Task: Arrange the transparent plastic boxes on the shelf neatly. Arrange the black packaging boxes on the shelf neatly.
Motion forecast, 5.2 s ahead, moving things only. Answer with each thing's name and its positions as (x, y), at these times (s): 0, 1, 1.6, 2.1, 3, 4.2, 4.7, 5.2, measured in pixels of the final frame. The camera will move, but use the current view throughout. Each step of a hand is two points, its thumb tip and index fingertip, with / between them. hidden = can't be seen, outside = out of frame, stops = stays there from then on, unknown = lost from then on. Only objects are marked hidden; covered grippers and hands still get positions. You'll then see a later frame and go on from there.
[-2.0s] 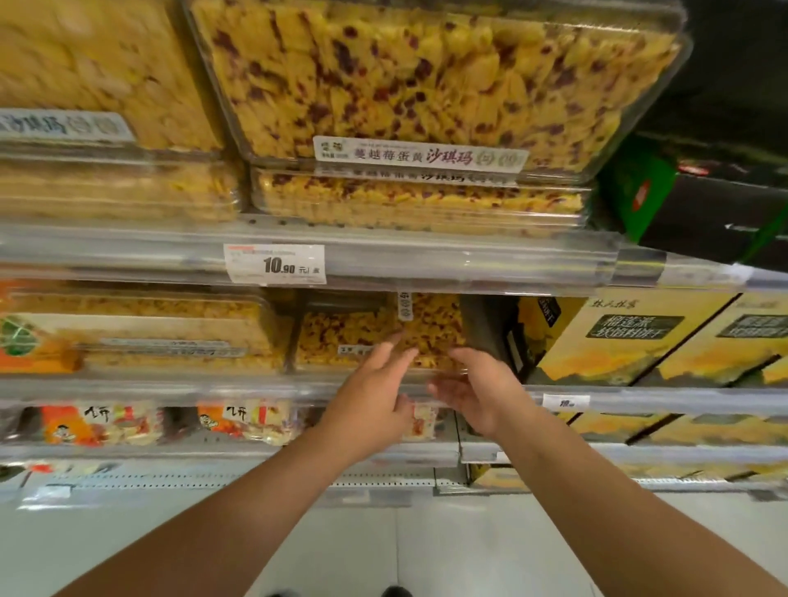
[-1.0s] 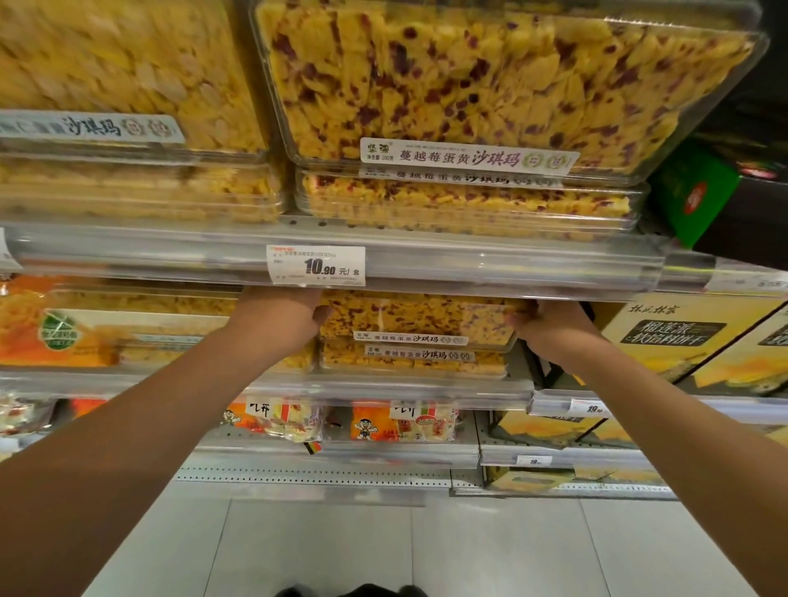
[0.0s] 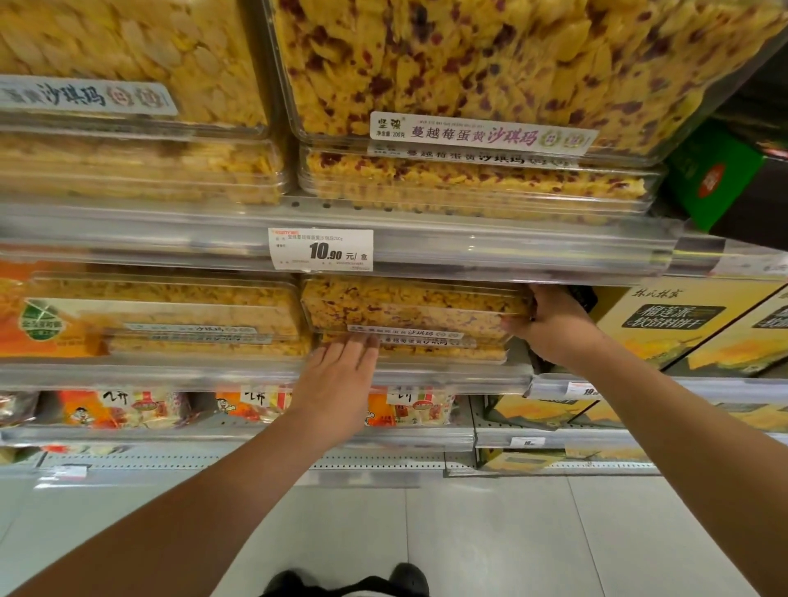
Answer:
clear plastic box of cranberry pastry: (416, 313) (415, 312) (422, 312) (359, 308) stops
left hand: (362, 386)/(374, 328) (334, 320)/(354, 261) (397, 342)/(437, 295) (604, 312)/(654, 220) (627, 313)/(630, 239) unknown
right hand: (497, 320)/(506, 288) (505, 322)/(508, 283) (516, 339)/(524, 279) outside outside unknown

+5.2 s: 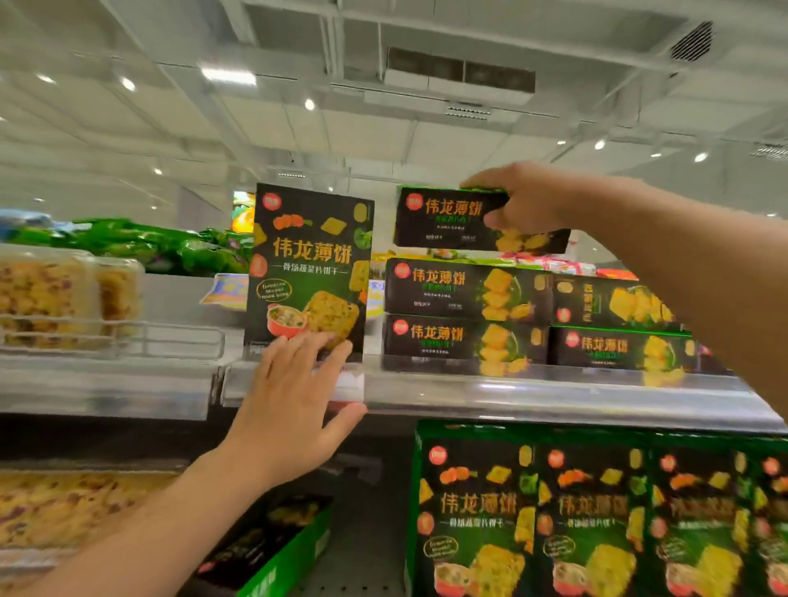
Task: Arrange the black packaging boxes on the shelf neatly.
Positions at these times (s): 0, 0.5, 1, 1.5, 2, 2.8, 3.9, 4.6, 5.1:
small black biscuit box: (480, 222) (473, 239) stops
small black biscuit box: (261, 548) (261, 548) (261, 548) (261, 559) (246, 579) (732, 440) (617, 254) stops
left hand: (365, 405)/(346, 350) (361, 408)/(341, 355) outside/(292, 517) outside/(234, 560) outside outside/(645, 369) (558, 409)/(513, 371) (532, 415)/(498, 350) (255, 387)/(235, 339)
right hand: (486, 217)/(457, 185) (472, 235)/(457, 226) (421, 300)/(392, 278) outside/(226, 581) outside/(240, 526) (787, 482)/(727, 391) (614, 258)/(606, 241) (576, 359)/(533, 338) (342, 395)/(318, 362)

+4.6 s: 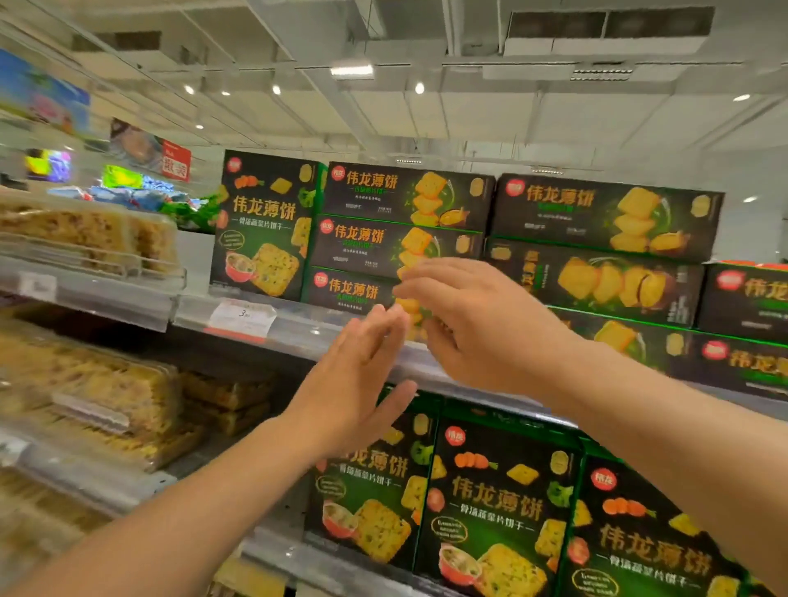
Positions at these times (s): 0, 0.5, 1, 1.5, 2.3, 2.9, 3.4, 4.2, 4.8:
large black and green cracker box: (266, 228) (266, 228) (266, 228) (262, 223) (149, 191) (197, 406) (241, 436) (257, 436) (256, 417)
left hand: (413, 378)/(399, 309) (190, 310)/(198, 275) (190, 297)/(197, 262) (191, 300)/(200, 266) (181, 304)/(181, 285) (230, 318)/(258, 302) (239, 302)/(259, 290) (236, 307)/(251, 300) (395, 342)/(411, 325)
right hand: (436, 318)/(400, 292) (246, 327)/(240, 298) (227, 177)/(240, 105) (221, 190)/(250, 148) (92, 166)/(165, 65) (157, 412)/(201, 332) (217, 414)/(245, 356) (243, 386)/(266, 336) (469, 315)/(454, 302)

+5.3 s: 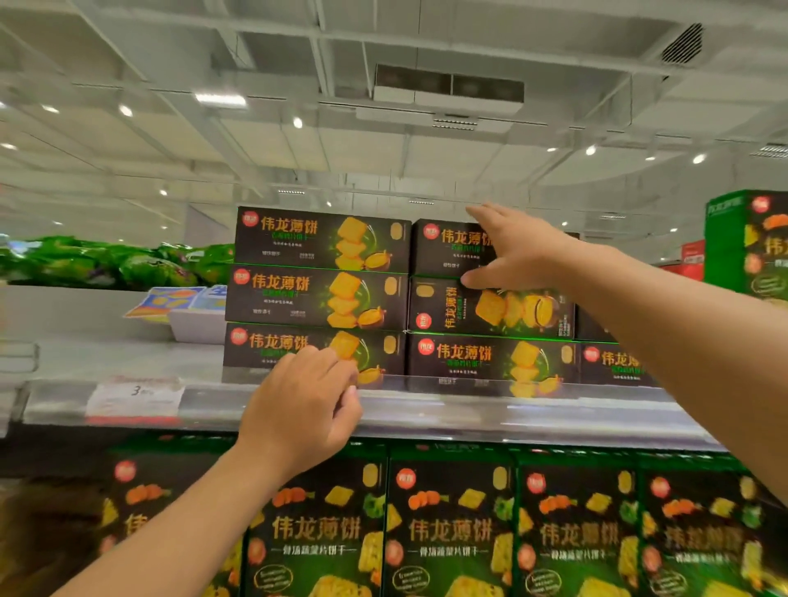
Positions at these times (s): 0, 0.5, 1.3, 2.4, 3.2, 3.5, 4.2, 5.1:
small black biscuit box: (323, 241) (323, 241) (323, 241) (323, 241) (339, 241) (330, 234) (160, 274) (213, 286)
small black biscuit box: (492, 251) (498, 192) (27, 233) (173, 345) (182, 346) stops
left hand: (351, 387)/(346, 390) (350, 390)/(351, 376) outside outside/(19, 332) (161, 343)/(173, 321) (137, 347)/(159, 314) outside/(14, 346) (0, 360)/(13, 354)
right hand: (460, 278)/(465, 203) (479, 236)/(489, 177) outside (109, 311)/(129, 270) (285, 232)/(301, 219) (281, 225)/(290, 209) (60, 265)/(89, 252) (94, 279)/(128, 263)

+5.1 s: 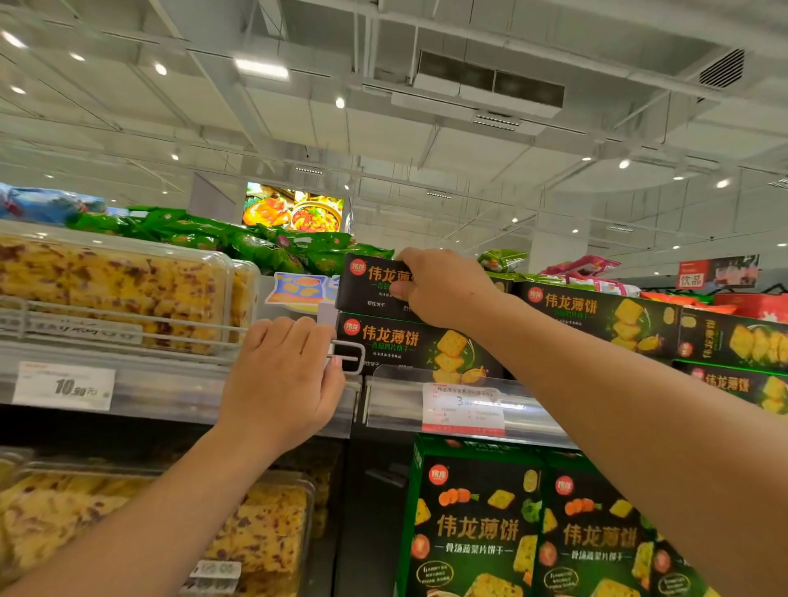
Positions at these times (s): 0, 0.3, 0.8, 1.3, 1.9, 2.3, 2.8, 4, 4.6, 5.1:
small black biscuit box: (421, 289) (422, 290) (402, 285) (402, 285) hidden hidden hidden hidden hidden hidden
left hand: (333, 361)/(321, 353) (332, 359)/(321, 349) (389, 352)/(390, 324) (728, 468)/(712, 432) outside outside outside outside outside outside
right hand: (388, 284)/(400, 267) (390, 284)/(404, 269) (590, 391)/(581, 344) (744, 446)/(731, 399) outside outside outside outside outside outside

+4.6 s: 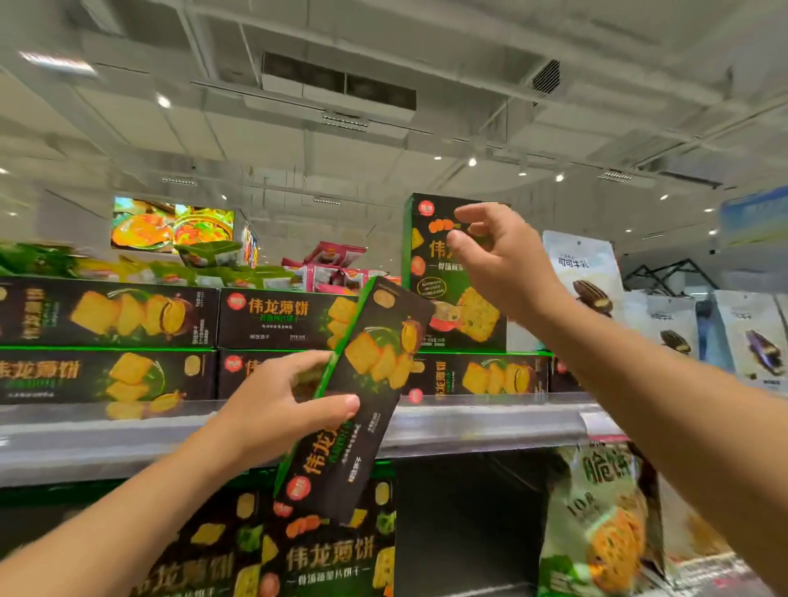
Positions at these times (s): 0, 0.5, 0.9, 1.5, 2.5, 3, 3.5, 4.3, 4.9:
small black biscuit box: (355, 400) (348, 409) (348, 413) (389, 415) (394, 404) (386, 413) (481, 386) (484, 369) (467, 323)
large black and green cracker box: (456, 273) (461, 272) (480, 266) (526, 511) (449, 542) stops
left hand: (360, 404)/(348, 355) (353, 408)/(351, 366) (352, 418)/(353, 366) (398, 434)/(387, 391) (393, 428)/(379, 392) (392, 434)/(376, 390) (434, 434)/(413, 352) (460, 358)/(426, 323) (389, 407)/(380, 406)
right hand: (447, 234)/(453, 211) (427, 253)/(440, 184) (463, 248)/(465, 172) (528, 523)/(513, 417) (417, 488)/(411, 448) (428, 503)/(411, 454) (515, 387)/(484, 375) (490, 367)/(480, 329) (457, 323)/(459, 303)

